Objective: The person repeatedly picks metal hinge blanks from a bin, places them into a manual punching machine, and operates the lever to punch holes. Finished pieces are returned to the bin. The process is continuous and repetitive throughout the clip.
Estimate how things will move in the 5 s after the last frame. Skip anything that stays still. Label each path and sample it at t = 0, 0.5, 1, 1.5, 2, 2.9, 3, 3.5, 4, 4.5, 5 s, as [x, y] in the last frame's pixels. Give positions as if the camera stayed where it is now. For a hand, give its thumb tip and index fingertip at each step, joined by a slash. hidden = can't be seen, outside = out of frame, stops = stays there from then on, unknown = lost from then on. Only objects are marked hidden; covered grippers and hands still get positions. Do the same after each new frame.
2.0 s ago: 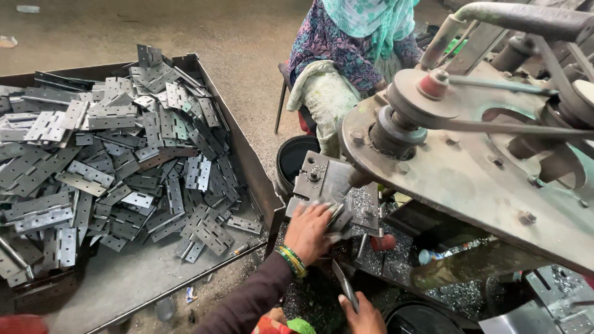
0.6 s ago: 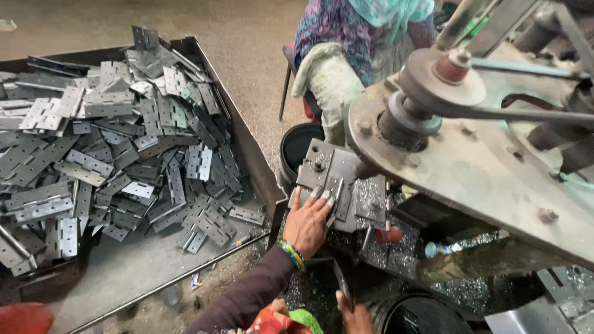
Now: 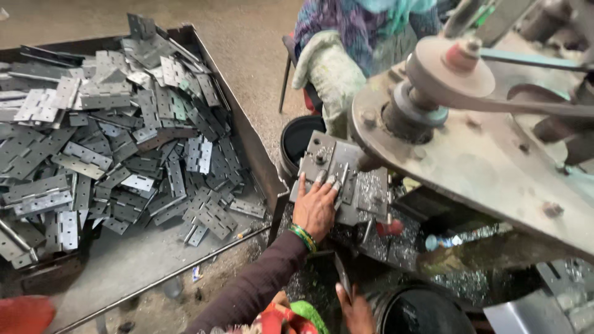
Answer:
metal machine lever handle: [343, 276] [342, 277] [348, 274] [353, 266] [345, 275] [358, 266] [358, 266] [358, 269] [359, 271] [353, 272] [349, 271]
steel hinge: [343, 183] [343, 173] [344, 163] [343, 162] [345, 162] hidden hidden hidden hidden hidden hidden
steel hinge: [216, 219] [216, 219] [216, 219] [216, 219] [216, 219] [220, 221] [221, 222] [223, 223] [227, 220] [276, 202] [341, 205]
left hand: [331, 204]/[335, 187] [333, 194]/[336, 176] [338, 183]/[336, 173] [336, 193]/[335, 179] [336, 198]/[337, 188] [231, 220]/[210, 196] [222, 217]/[210, 197] [227, 230]/[208, 207] [226, 220]/[214, 207] [270, 213]/[270, 199] [333, 230]/[334, 202]
right hand: [344, 281]/[357, 279] [345, 281]/[356, 282] [342, 283]/[351, 290] [343, 279]/[353, 285] [344, 278]/[353, 275] [352, 276]/[359, 280] [353, 276]/[361, 281] [353, 277]/[362, 283] [353, 283]/[362, 284] [350, 285]/[358, 288] [345, 281]/[356, 283]

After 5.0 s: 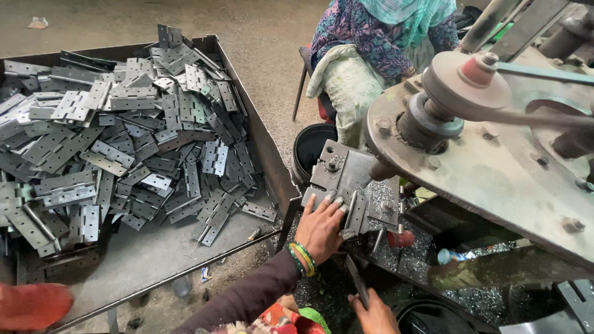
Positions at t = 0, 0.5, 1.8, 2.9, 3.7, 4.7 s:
metal machine lever handle: [357, 281] [350, 285] [351, 287] [347, 289] [360, 279] [358, 275]
steel hinge: [352, 212] [349, 200] [353, 193] [358, 171] [357, 228] [349, 199]
left hand: [343, 238]/[344, 209] [341, 224]/[343, 199] [339, 212]/[344, 197] [348, 189]/[349, 180] [337, 233]/[348, 221] [347, 224]/[342, 197]

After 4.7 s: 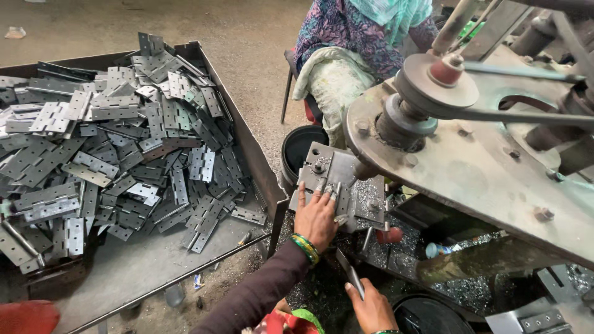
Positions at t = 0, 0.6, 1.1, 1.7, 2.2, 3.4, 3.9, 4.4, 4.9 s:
metal machine lever handle: [351, 274] [349, 278] [340, 287] [344, 283] [340, 289] [340, 288] [351, 280] [358, 271] [359, 274]
steel hinge: [337, 199] [338, 199] [336, 197] [341, 189] [340, 190] [343, 171] [345, 161] hidden hidden
left hand: [336, 224]/[330, 197] [327, 223]/[329, 204] [324, 223]/[329, 202] [329, 215]/[331, 199] [326, 217]/[331, 202] [336, 187]/[336, 186] [341, 200]/[338, 182] [246, 240]/[246, 224] [210, 221]/[186, 210]
right hand: [348, 287]/[357, 291] [342, 293]/[351, 299] [338, 294]/[347, 297] [341, 289]/[353, 293] [342, 293]/[353, 296] [342, 292]/[353, 294] [350, 291]/[356, 297] [356, 278]/[361, 277] [353, 280]/[360, 281]

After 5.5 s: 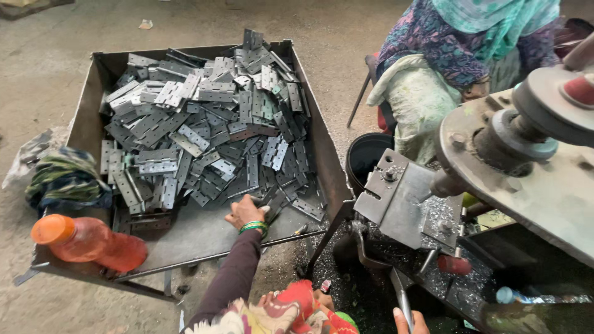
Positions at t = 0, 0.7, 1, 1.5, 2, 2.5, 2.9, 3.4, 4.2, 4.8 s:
metal machine lever handle: [402, 297] [400, 301] [396, 299] [389, 300] [392, 296] [397, 294] [387, 300] [386, 301] [390, 304] [399, 292]
steel hinge: [273, 205] [391, 208] [402, 220] [405, 215] [406, 214] [408, 207] [410, 203] [412, 192] [415, 185] [407, 241]
left hand: [265, 208]/[254, 202] [380, 224]/[387, 216] [391, 251]/[404, 227] [392, 239]/[394, 216] [387, 237]/[393, 217] [386, 223]/[395, 212] [389, 223]/[399, 211] [394, 216]/[401, 200] [397, 205]/[405, 188] [387, 247]/[401, 235]
right hand: [395, 304]/[403, 310] [395, 309]/[401, 317] [392, 309]/[398, 316] [388, 305]/[403, 304] [384, 305]/[393, 313] [384, 305]/[394, 313] [390, 303]/[402, 309] [391, 305]/[406, 311] [385, 308]/[394, 319] [394, 302]/[404, 310]

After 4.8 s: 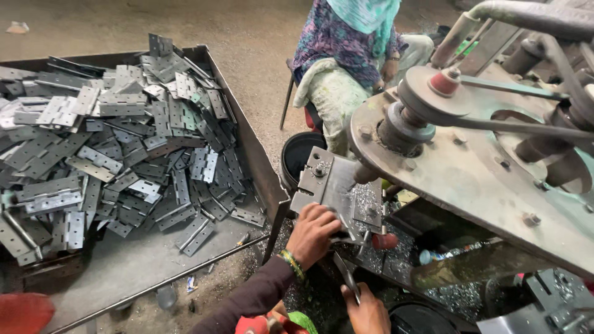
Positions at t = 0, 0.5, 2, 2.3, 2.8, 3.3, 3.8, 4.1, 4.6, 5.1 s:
metal machine lever handle: [346, 276] [348, 282] [338, 289] [343, 283] [344, 282] [337, 287] [338, 288] [345, 279] [341, 284] [338, 291]
steel hinge: [342, 228] [343, 209] [338, 204] [338, 209] [338, 209] [337, 202] [340, 195] [341, 196] [341, 192] [343, 184]
left hand: [328, 237]/[339, 224] [348, 238]/[349, 224] [327, 225]/[330, 213] [324, 229]/[328, 214] [325, 228]/[327, 216] [325, 219]/[328, 206] [328, 212]/[331, 204] [329, 217]/[332, 210] [327, 208]/[330, 204] [333, 202]/[336, 195]
right hand: [344, 287]/[353, 291] [342, 287]/[353, 290] [338, 293]/[346, 296] [339, 295]/[347, 304] [338, 296]/[347, 304] [335, 296]/[338, 301] [342, 292]/[351, 292] [340, 293]/[349, 300] [337, 295]/[345, 300] [340, 291]/[352, 292]

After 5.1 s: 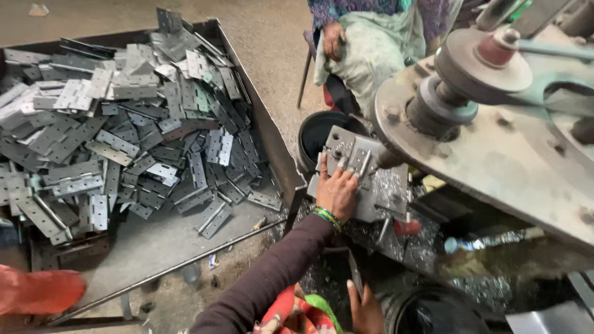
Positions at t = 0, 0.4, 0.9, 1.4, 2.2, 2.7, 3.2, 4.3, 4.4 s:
metal machine lever handle: [355, 274] [362, 269] [365, 266] [362, 269] [364, 272] [371, 266] [370, 263] [362, 270] [362, 268]
steel hinge: [214, 220] [214, 220] [214, 220] [214, 220] [214, 220] [214, 220] [222, 211] [355, 207] [358, 208]
left hand: [352, 185]/[355, 179] [352, 176]/[353, 176] [355, 177]/[358, 170] [352, 186]/[353, 175] [352, 197]/[354, 175] [299, 232]/[305, 217] [225, 222]/[208, 209] [347, 222]/[345, 198] [357, 224]/[353, 198]
right hand: [357, 275]/[369, 275] [357, 279]/[365, 286] [361, 278]/[368, 285] [358, 280]/[367, 282] [356, 282]/[366, 289] [363, 275]/[371, 275] [363, 271]/[372, 274] [357, 280]/[367, 288] [356, 281]/[367, 285]

